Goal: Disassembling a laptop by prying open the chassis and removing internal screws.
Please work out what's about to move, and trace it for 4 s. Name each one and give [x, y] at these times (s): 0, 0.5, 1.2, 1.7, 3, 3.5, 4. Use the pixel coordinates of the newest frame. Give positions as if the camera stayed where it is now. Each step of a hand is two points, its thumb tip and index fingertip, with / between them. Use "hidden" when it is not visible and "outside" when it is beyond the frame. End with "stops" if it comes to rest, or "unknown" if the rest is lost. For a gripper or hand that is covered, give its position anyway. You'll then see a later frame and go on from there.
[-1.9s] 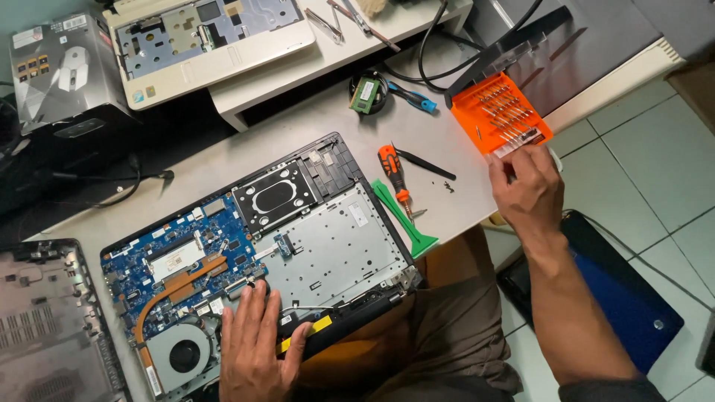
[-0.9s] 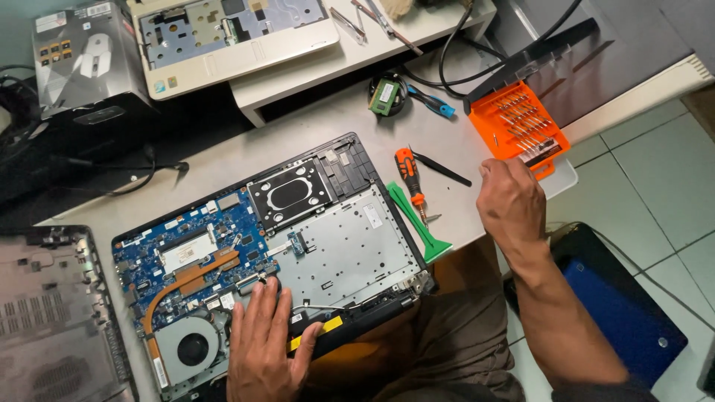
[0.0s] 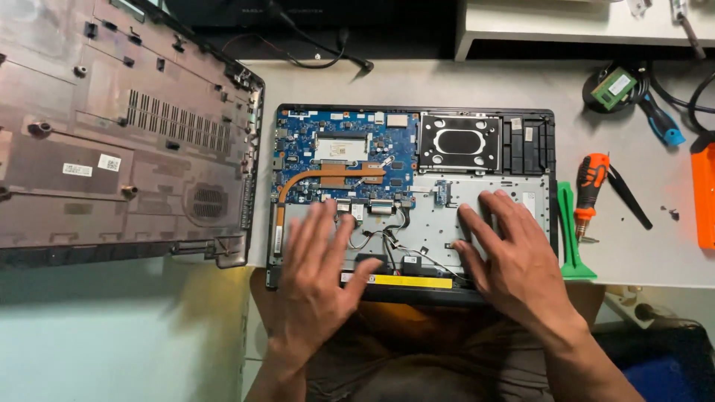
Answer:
open laptop with exposed blue motherboard: [413, 203] [415, 206] [427, 206] [427, 210] [439, 201] [434, 207] [428, 202]
left hand: [377, 263]/[348, 219] [332, 241]/[271, 208] [338, 249]/[289, 214] [337, 248]/[291, 215] [376, 190]/[389, 106] [372, 189]/[374, 109] [373, 183]/[379, 107]
right hand: [456, 246]/[464, 206] [463, 253]/[469, 213] [457, 218]/[459, 182] [456, 215]/[457, 182] [477, 324]/[466, 309] [554, 326]/[551, 338] [492, 361]/[494, 371]

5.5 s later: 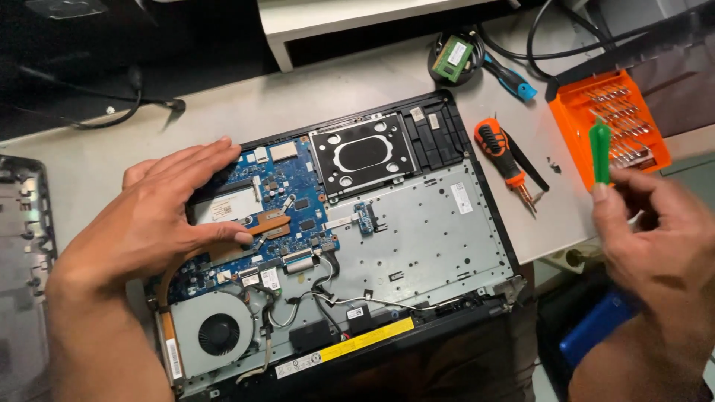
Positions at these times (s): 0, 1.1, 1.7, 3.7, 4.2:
open laptop with exposed blue motherboard: [330, 251] [336, 243] [338, 244] [347, 322] [341, 303]
green plastic pry tools: [602, 168] [586, 178] [574, 178] hidden hidden
left hand: [246, 244]/[238, 151] [253, 238]/[239, 150] [255, 240]/[241, 150] outside outside
right hand: [596, 195]/[607, 174] [603, 204]/[606, 188] [586, 199]/[589, 187] unknown

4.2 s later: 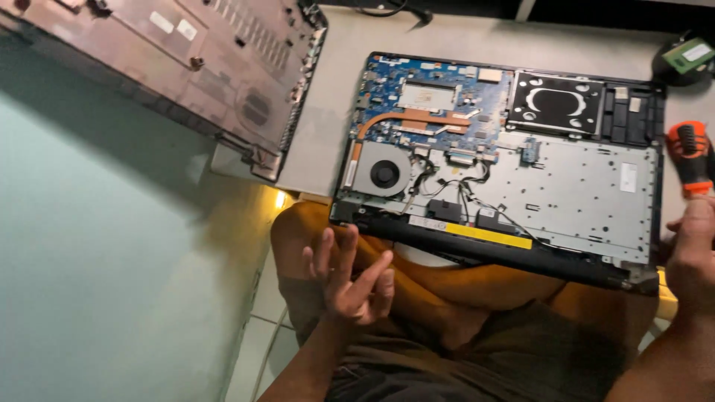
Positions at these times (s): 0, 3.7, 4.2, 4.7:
open laptop with exposed blue motherboard: [503, 170] [482, 133] [482, 130] [476, 142]
orange and black screwdriver: [693, 164] hidden [615, 71] [613, 68]
left hand: [392, 274]/[391, 250] [446, 148]/[461, 145] [449, 143]/[469, 143] [434, 155]/[466, 144]

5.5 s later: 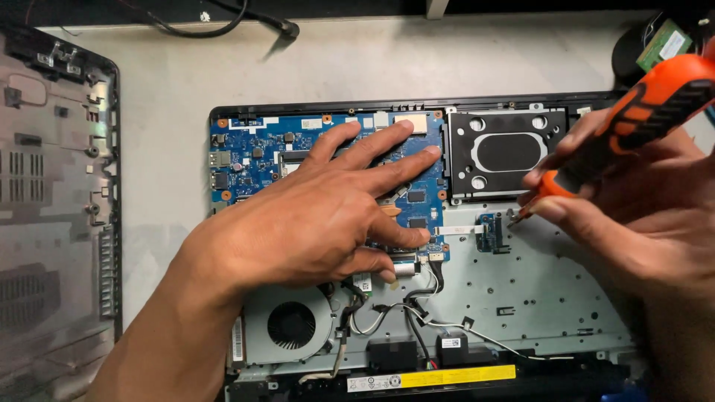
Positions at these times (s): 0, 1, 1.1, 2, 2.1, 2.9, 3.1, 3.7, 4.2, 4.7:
open laptop with exposed blue motherboard: [438, 246] [444, 270] [444, 270] [440, 259] [442, 254] [445, 242] stops
orange and black screwdriver: [626, 128] [555, 122] [538, 131] outside outside [587, 157] [587, 162] [586, 200] stops
left hand: [381, 277]/[420, 246] [471, 274]/[455, 240] [480, 270]/[458, 254] [399, 171]/[392, 115] [385, 166]/[380, 85] [364, 181]/[370, 97] stops
right hand: [553, 206]/[580, 134] [535, 182]/[593, 33] [520, 191]/[575, 45] [714, 213]/outside outside [546, 182]/[637, 88] [546, 185]/[637, 99] [598, 227]/[638, 168] [563, 247]/[632, 173] [593, 232]/[634, 167]

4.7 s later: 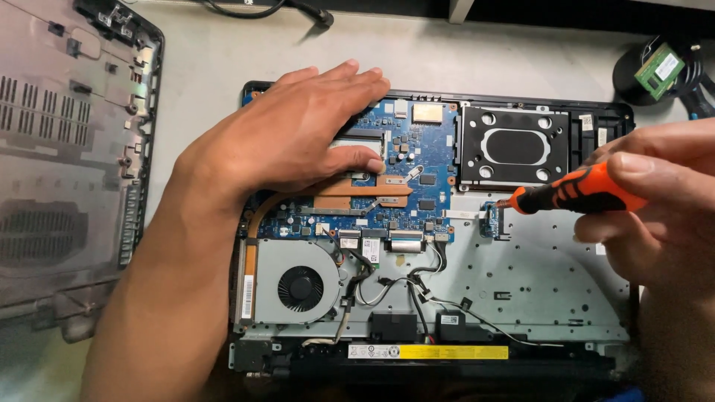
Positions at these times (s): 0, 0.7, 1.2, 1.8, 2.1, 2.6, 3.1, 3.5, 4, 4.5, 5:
orange and black screwdriver: [575, 192] [573, 194] [581, 183] [580, 175] [581, 179] [581, 188] [578, 187] [590, 200] [582, 188] [586, 187] [582, 192]
right hand: [584, 226]/[626, 165] [596, 219]/[605, 196] [604, 200]/[611, 193] [613, 191]/[635, 156] [582, 248]/[626, 154] [580, 248]/[626, 164] [582, 251]/[627, 166] [561, 243]/[618, 178] [601, 256]/[633, 160] [626, 255]/[631, 158] [584, 252]/[626, 166]

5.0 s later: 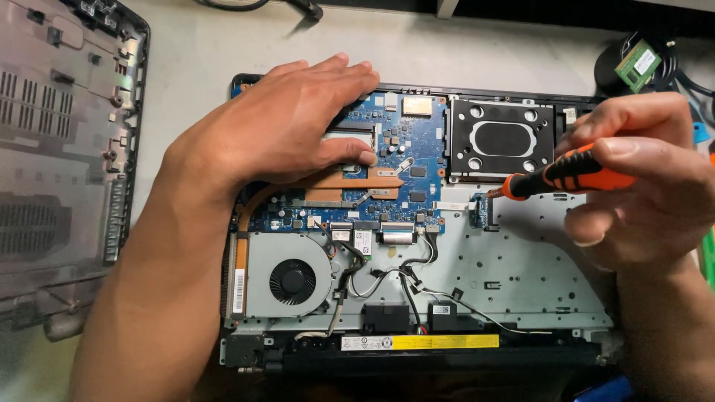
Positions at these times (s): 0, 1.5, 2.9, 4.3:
orange and black screwdriver: [566, 174] [567, 164] [566, 159] [565, 155]
left hand: [363, 157]/[374, 78] [371, 148]/[377, 58] [365, 151]/[372, 61] [364, 151]/[370, 64]
right hand: [570, 234]/[607, 147] [547, 200]/[581, 155] [579, 183]/[602, 122] [601, 163]/[606, 123]

